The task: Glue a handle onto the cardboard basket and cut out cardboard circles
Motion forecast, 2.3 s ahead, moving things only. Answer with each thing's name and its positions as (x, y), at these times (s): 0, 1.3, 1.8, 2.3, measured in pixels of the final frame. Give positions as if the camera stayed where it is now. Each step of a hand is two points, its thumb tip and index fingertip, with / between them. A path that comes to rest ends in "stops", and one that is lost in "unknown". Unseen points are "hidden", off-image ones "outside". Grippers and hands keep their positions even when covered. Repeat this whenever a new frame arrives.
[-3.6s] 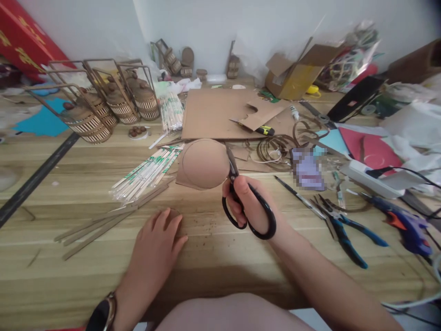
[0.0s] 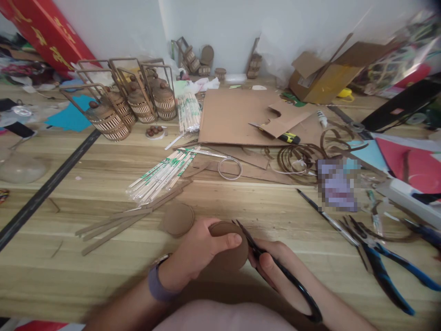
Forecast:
black-handled scissors: (262, 254) (269, 263) stops
round brown cardboard piece: (227, 246) (231, 256) (231, 258) (232, 261)
left hand: (244, 239)/(240, 233) (249, 250)/(247, 242) (249, 251)/(246, 242) (251, 257)/(249, 249)
right hand: (260, 255)/(259, 270) (260, 267)/(273, 281) (260, 265)/(268, 281) (261, 269)/(270, 286)

